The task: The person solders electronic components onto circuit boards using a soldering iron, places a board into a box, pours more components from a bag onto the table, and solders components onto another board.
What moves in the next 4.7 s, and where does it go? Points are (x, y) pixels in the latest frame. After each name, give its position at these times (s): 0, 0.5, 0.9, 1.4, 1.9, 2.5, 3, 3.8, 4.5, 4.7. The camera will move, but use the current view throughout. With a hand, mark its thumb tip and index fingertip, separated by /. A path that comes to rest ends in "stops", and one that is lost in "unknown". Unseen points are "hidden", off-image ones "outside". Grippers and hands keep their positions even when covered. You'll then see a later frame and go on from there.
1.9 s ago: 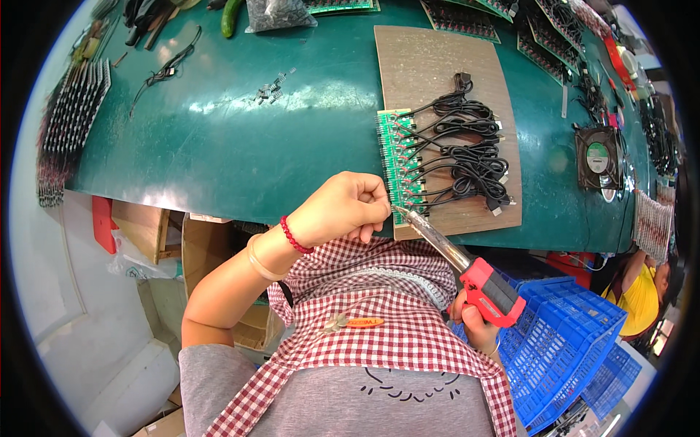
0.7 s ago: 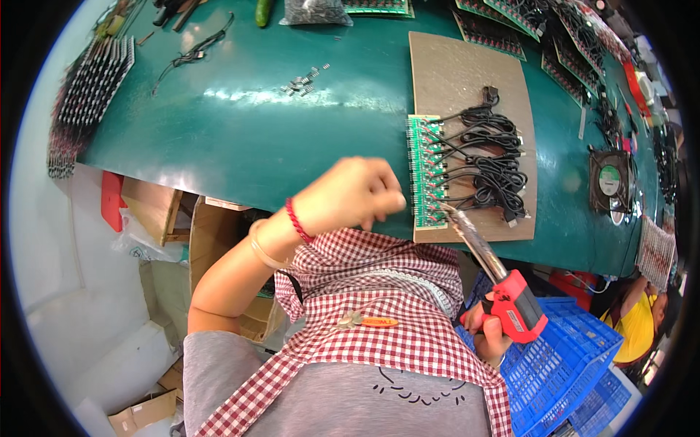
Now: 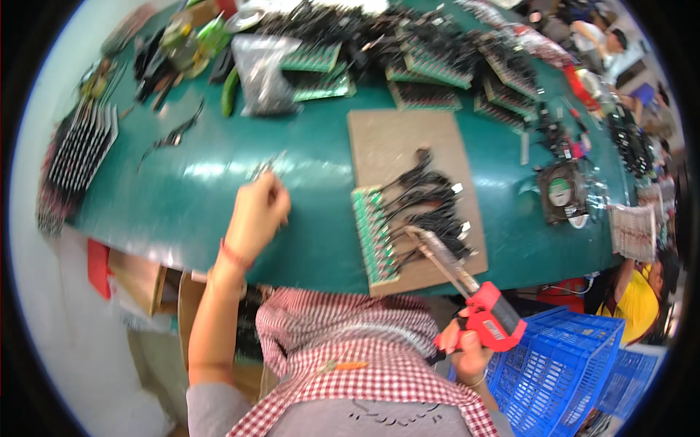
red soldering gun: (488, 311) (424, 287) (415, 296) (482, 321) (467, 334) (465, 338) (464, 340) (475, 327) (532, 305) (546, 316)
green circuit board with black USB cables: (402, 224) (402, 224) (402, 224) (402, 224) (402, 224) (402, 224) (402, 224) (402, 224) (408, 206) (430, 196)
left hand: (284, 192)/(280, 199) (389, 312)/(389, 310) (381, 324)/(379, 320) (363, 274)/(361, 281) (367, 282)/(363, 285) (367, 282)/(364, 285) (368, 282)/(364, 285) (364, 278)/(358, 282) (384, 219)/(399, 209) (418, 189)/(434, 183)
right hand: (466, 333)/(464, 310) (400, 317)/(413, 286) (393, 323)/(402, 309) (462, 343)/(459, 318) (445, 356)/(444, 351) (439, 357)/(442, 355) (434, 362)/(438, 359) (453, 345)/(451, 333) (518, 316)/(513, 300) (530, 323)/(527, 308)

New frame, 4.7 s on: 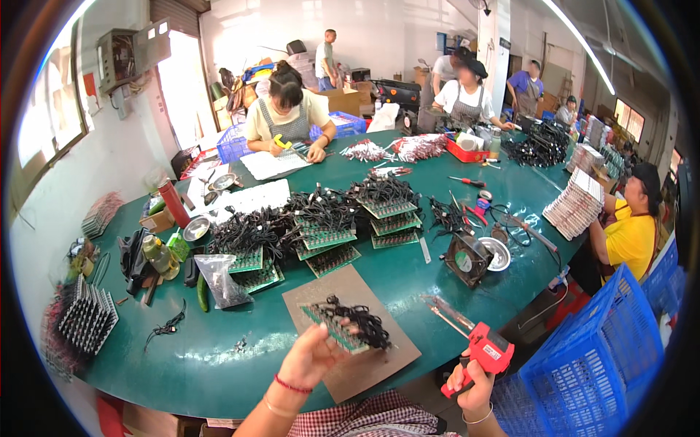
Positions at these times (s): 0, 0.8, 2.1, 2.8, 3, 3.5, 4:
red soldering gun: (488, 347) (491, 347) (489, 346) (520, 337) (527, 331) (522, 309) (534, 319)
green circuit board with black USB cables: (346, 326) (192, 395) outside hidden hidden hidden hidden
stack of green circuit boards with black cables: (385, 199) (385, 199) (385, 199) (385, 199) (385, 199) (385, 199) (375, 185)
left hand: (322, 326)/(337, 317) (166, 417)/(172, 379) outside (276, 316)/(285, 329) (296, 245)/(297, 250) (387, 233)/(393, 242) (378, 179)/(375, 174)
right hand: (474, 362)/(467, 354) (482, 358)/(469, 349) (477, 348)/(459, 338) (513, 343)/(503, 337) (517, 336)/(507, 331) (515, 315)/(506, 310) (528, 326)/(518, 320)

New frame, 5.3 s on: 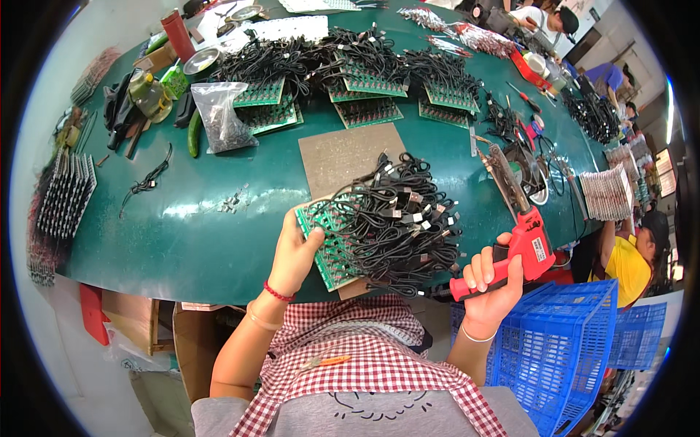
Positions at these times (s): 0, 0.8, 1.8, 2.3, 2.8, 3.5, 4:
red soldering gun: (530, 245) (512, 221) (558, 252) (550, 237) (554, 247) (553, 248) (556, 252)
clear plastic bag of small components: (224, 118) (224, 118) (225, 128) (189, 193) (202, 218) (210, 238) (204, 237)
left hand: (319, 229)/(310, 206) (253, 159)/(248, 148) (231, 137)/(237, 118) (188, 202)/(195, 172) (202, 231)/(215, 193) (213, 247)/(209, 201) (207, 240)/(225, 204)
right hand: (524, 255)/(503, 237) (508, 227)/(489, 216) (547, 256)/(538, 242) (537, 244)/(525, 228) (543, 252)/(532, 236) (542, 254)/(533, 239) (545, 257)/(537, 242)

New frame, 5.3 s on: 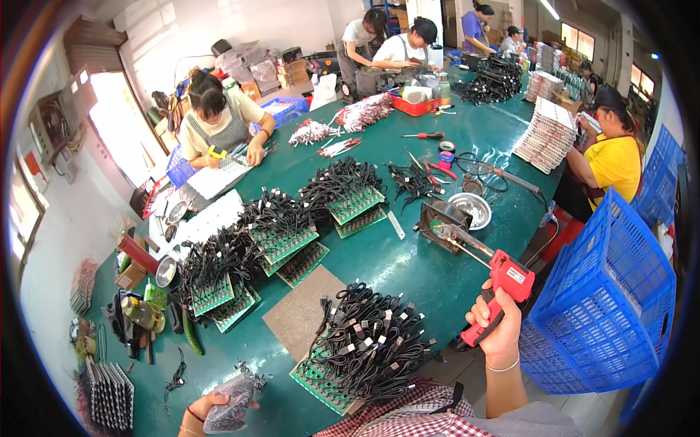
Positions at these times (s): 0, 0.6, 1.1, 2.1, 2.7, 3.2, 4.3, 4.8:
clear plastic bag of small components: (232, 402) (238, 400) (237, 405) (241, 411) stops
left hand: (228, 398)/(250, 389) (238, 404)/(246, 385) stops

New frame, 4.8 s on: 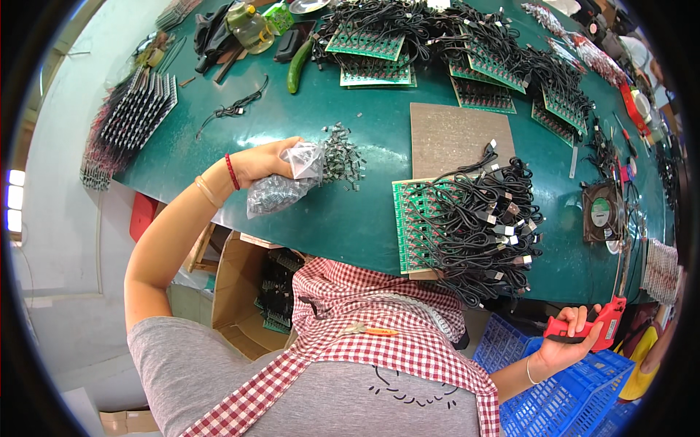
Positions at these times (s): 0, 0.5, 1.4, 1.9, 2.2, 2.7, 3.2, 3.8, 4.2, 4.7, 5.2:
red soldering gun: hidden hidden (615, 316) (617, 310) (615, 330) (618, 321) (610, 316) (521, 279) (482, 275) (468, 266) (497, 267)
clear plastic bag of small components: (285, 181) (284, 185) (249, 190) (222, 173) (289, 69) (326, 63) (323, 78) stops
left hand: (298, 177)/(314, 151) (296, 183)/(321, 157) (252, 189)/(247, 143) (196, 163)/(208, 140) (273, 37)/(292, 35) (310, 32)/(324, 34) (356, 116)/(354, 113) (433, 275)/(437, 268) (431, 292)/(430, 284) (416, 284)/(416, 281) (388, 197)/(387, 201)

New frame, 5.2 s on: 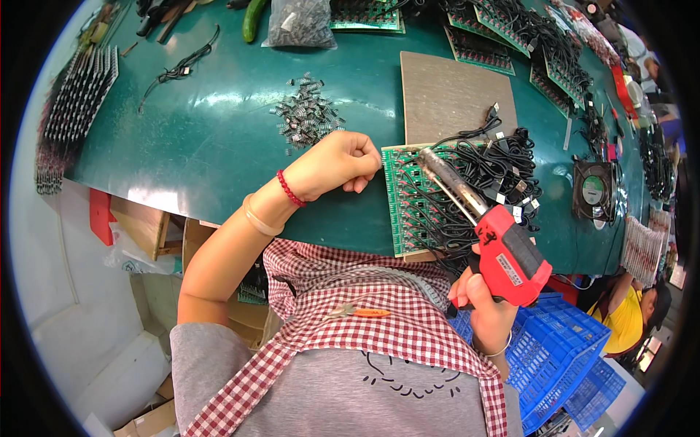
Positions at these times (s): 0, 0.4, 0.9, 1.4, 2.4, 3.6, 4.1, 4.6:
red soldering gun: (505, 251) (489, 239) (484, 239) (485, 238) (486, 245) (534, 251) (497, 239) (509, 244)
left hand: (376, 163)/(374, 168) (376, 161)/(374, 165) (377, 162)/(375, 166) (378, 161)/(375, 166) (378, 161)/(376, 164) (372, 158)/(367, 155) (427, 259)/(423, 256) (378, 179)/(376, 185)
right hand: (472, 275)/(477, 244) (457, 266)/(460, 242) (454, 264)/(458, 249) (455, 264)/(461, 246) (457, 270)/(464, 248) (488, 269)/(498, 243) (441, 269)/(454, 242) (473, 266)/(479, 236)

